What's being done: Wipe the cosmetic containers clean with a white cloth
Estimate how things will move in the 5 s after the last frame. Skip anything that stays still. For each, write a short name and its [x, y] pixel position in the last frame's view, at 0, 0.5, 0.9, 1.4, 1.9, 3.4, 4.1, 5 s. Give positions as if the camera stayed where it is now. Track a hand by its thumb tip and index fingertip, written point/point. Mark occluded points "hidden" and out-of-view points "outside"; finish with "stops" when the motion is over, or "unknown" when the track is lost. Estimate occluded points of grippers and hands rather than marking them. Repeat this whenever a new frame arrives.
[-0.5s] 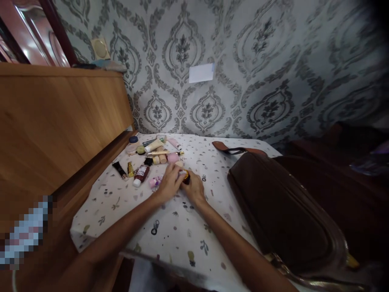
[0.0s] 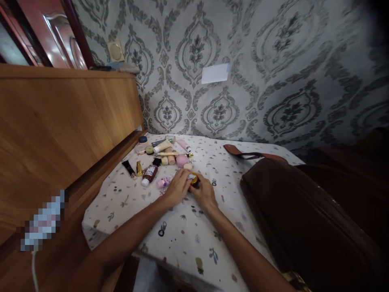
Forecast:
round pink powder compact: [140, 149] [140, 149] [140, 149] hidden hidden [193, 194] [190, 196] [197, 193]
white cloth: [190, 177] hidden hidden hidden hidden [189, 181] [179, 182] [189, 198]
left hand: [191, 179]/[195, 177] [182, 174]/[188, 168] [170, 164]/[172, 163] unknown
right hand: [189, 184]/[190, 174] [186, 183]/[189, 172] [187, 183]/[190, 173] [187, 182]/[191, 171] [188, 183]/[191, 171] [201, 193]/[194, 185] [195, 197]/[190, 183] [202, 189]/[195, 190]

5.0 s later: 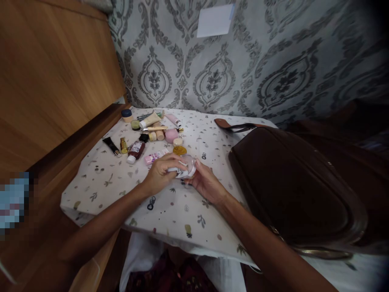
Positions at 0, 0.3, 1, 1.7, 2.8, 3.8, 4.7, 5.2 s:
white cloth: [179, 171] [174, 165] [172, 164] [169, 160] [168, 162] [172, 171] [173, 163] [178, 172]
left hand: [174, 170]/[188, 171] [170, 165]/[184, 162] [172, 165]/[181, 159] [172, 163]/[173, 156] [170, 166]/[169, 158] [179, 170]/[177, 162] [178, 164]/[178, 157] [186, 176]/[187, 170]
right hand: [194, 160]/[185, 163] [191, 164]/[183, 169] [191, 166]/[186, 157] [192, 165]/[187, 157] [187, 170]/[181, 159] [202, 166]/[193, 158] [187, 169]/[179, 158] [196, 160]/[186, 160]

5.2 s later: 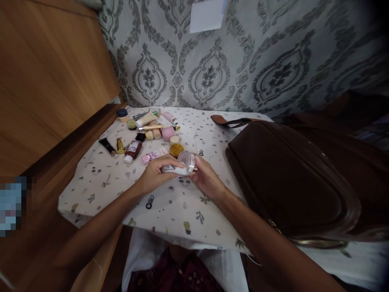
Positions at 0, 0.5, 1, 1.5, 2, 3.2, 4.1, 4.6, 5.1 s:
round pink powder compact: [187, 163] [190, 160] [190, 160] [181, 170] [188, 163] [183, 172] [190, 158] [190, 158] [187, 168]
white cloth: [174, 170] [171, 165] [174, 167] [166, 161] [174, 166] [169, 158] [171, 166] stops
left hand: [182, 174]/[184, 168] [179, 169]/[180, 162] [181, 172]/[184, 165] [172, 162]/[178, 158] [178, 169]/[184, 164] [170, 162]/[177, 159] [175, 166]/[181, 163] [177, 163]/[179, 158] [173, 166]/[179, 158]
right hand: [193, 157]/[182, 157] [198, 153]/[188, 156] [185, 163]/[190, 150] [177, 182]/[177, 154] [179, 170]/[184, 156] [184, 165]/[178, 161] [193, 159]/[193, 151] [184, 167]/[190, 145] [179, 174]/[186, 156]

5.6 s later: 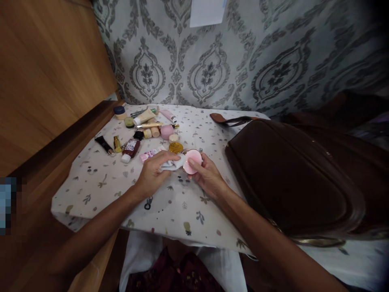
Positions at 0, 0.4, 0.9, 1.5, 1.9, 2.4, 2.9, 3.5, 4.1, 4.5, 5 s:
round pink powder compact: [193, 161] [193, 157] [188, 162] [192, 159] [191, 162] [190, 160] [179, 192] [175, 193] [185, 181] [192, 166] [189, 173]
white cloth: [173, 164] [177, 168] [168, 159] [174, 163] [169, 161] [171, 163] [173, 164] [166, 158] [173, 164] [174, 156] [174, 162]
left hand: [171, 167]/[181, 161] [174, 169]/[185, 165] [172, 162]/[176, 153] [176, 167]/[182, 159] [173, 162]/[177, 154] [176, 165]/[180, 157] [174, 165]/[180, 158] [170, 161]/[173, 155] [175, 166]/[184, 164] [177, 159]/[184, 153] [178, 164]/[185, 159]
right hand: [187, 158]/[189, 154] [194, 153]/[188, 151] [187, 160]/[186, 150] [193, 154]/[194, 157] [190, 158]/[186, 155] [191, 157]/[187, 153] [183, 165]/[180, 165] [167, 201]/[168, 176] [183, 183]/[184, 163] [189, 166]/[192, 158] [191, 171]/[188, 161]

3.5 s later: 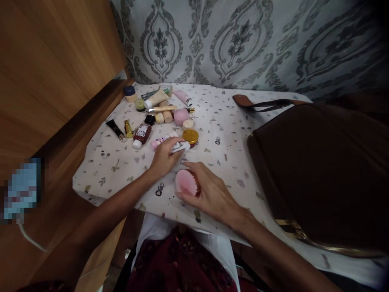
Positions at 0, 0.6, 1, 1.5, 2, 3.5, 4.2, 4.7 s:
round pink powder compact: [187, 183] [199, 172] [208, 157] [203, 163] [214, 155] [214, 150] [214, 145] [210, 146]
white cloth: [179, 147] [187, 154] [188, 145] [188, 152] [190, 154] [208, 165] [196, 158] [198, 161]
left hand: [183, 149]/[187, 143] [189, 157]/[200, 154] [192, 149]/[201, 142] [192, 153]/[201, 149] [199, 156]/[201, 150] [203, 167]/[219, 167] [200, 161]/[209, 155] [202, 165]/[210, 160]
right hand: [179, 191]/[180, 166] [198, 176]/[199, 153] [205, 158]/[208, 148] [206, 162]/[203, 151] [216, 154]/[214, 146] [231, 148]/[212, 148] [232, 148]/[229, 145] [221, 152]/[224, 153]

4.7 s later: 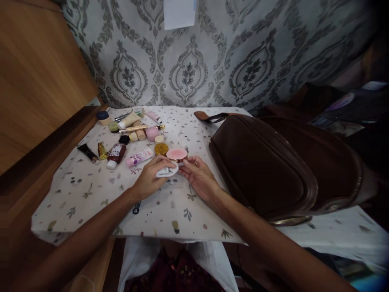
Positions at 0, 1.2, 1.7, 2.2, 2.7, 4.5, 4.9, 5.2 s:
round pink powder compact: [177, 156] [174, 155] [170, 157] [172, 158] [169, 164] hidden hidden hidden
white cloth: [167, 170] [165, 166] [152, 166] [148, 158] [151, 158] [280, 180] [283, 180] [278, 181]
left hand: [171, 173]/[176, 168] [165, 167]/[174, 163] [162, 168]/[166, 161] [157, 159]/[157, 152] [156, 156]/[159, 149] [270, 175]/[325, 161] [273, 176]/[330, 161] [271, 178]/[321, 163]
right hand: [183, 159]/[189, 160] [170, 161]/[177, 149] [174, 163]/[173, 151] [179, 156]/[174, 150] [174, 164]/[166, 155] unknown

